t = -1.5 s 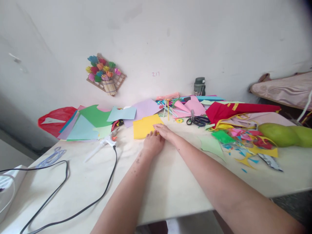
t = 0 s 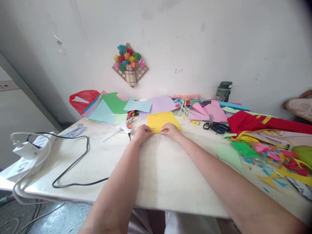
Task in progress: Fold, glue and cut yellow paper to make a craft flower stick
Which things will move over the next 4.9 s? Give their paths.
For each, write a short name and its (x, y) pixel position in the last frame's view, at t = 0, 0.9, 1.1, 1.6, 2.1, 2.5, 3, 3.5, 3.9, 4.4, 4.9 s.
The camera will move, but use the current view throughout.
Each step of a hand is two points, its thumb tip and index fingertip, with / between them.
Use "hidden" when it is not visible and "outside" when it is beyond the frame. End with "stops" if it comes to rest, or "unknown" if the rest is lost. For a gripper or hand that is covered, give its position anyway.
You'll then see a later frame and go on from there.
left hand: (153, 133)/(151, 132) (150, 132)/(150, 134) (150, 132)/(150, 134) (150, 132)/(148, 134) (150, 132)/(146, 135) (145, 126)/(145, 128) (150, 133)/(149, 133) (151, 134)/(150, 133) stops
right hand: (161, 132)/(161, 131) (157, 131)/(161, 132) (157, 131)/(161, 132) (156, 132)/(161, 131) (156, 131)/(159, 126) stops

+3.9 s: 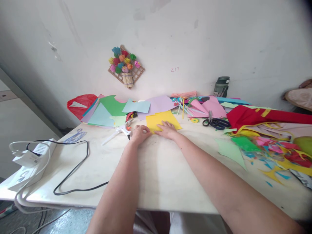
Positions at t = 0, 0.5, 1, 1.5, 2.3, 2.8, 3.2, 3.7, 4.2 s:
left hand: (150, 133)/(149, 133) (150, 132)/(149, 130) (150, 133)/(149, 132) (150, 132)/(150, 132) (151, 131)/(149, 125) (152, 131)/(148, 124) (152, 131)/(149, 126) (164, 132)/(163, 125) (169, 135)/(161, 128)

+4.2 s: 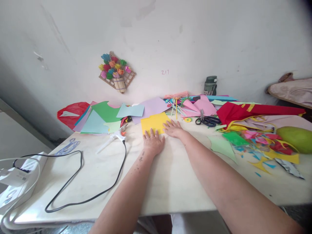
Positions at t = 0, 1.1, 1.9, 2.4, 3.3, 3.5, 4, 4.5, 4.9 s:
yellow paper sheet: (155, 124) (156, 124) (157, 123) (157, 121) (160, 118) (160, 121) (159, 117) (159, 124) (161, 123)
right hand: (163, 129)/(163, 124) (172, 125)/(174, 124) (170, 122)/(172, 123) (168, 123)/(167, 122) (158, 126)/(157, 121) (157, 124)/(157, 122) (165, 118)/(164, 115) (169, 119)/(181, 112) (157, 125)/(158, 127)

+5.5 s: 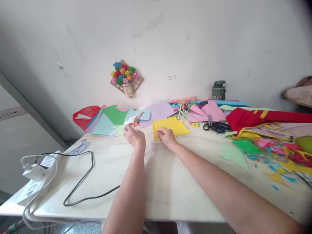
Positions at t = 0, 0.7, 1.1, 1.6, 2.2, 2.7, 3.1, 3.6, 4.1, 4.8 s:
yellow paper sheet: (170, 127) (170, 127) (166, 130) (167, 131) (165, 135) (167, 135) (166, 136) (166, 135) (166, 136) (166, 138)
white hot glue gun: (133, 120) (158, 114) (170, 116) (166, 117) (165, 120) (166, 120) (166, 120) (166, 117) (167, 119) (166, 121)
left hand: (137, 131)/(132, 124) (163, 130)/(159, 118) (153, 131)/(151, 131) (151, 138)/(153, 137) (149, 137)/(150, 138) (155, 132)/(150, 132) (155, 126)/(150, 127) (156, 129)/(151, 129) (150, 137)/(149, 138) (150, 141)/(149, 141)

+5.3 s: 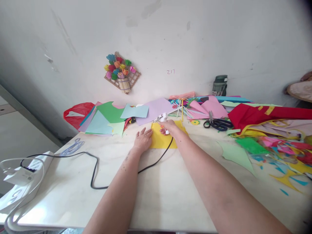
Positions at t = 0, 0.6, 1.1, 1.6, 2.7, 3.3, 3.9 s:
left hand: (150, 137)/(154, 131) (149, 137)/(152, 132) (149, 137)/(152, 131) (148, 138)/(148, 136) (148, 138)/(149, 138) stops

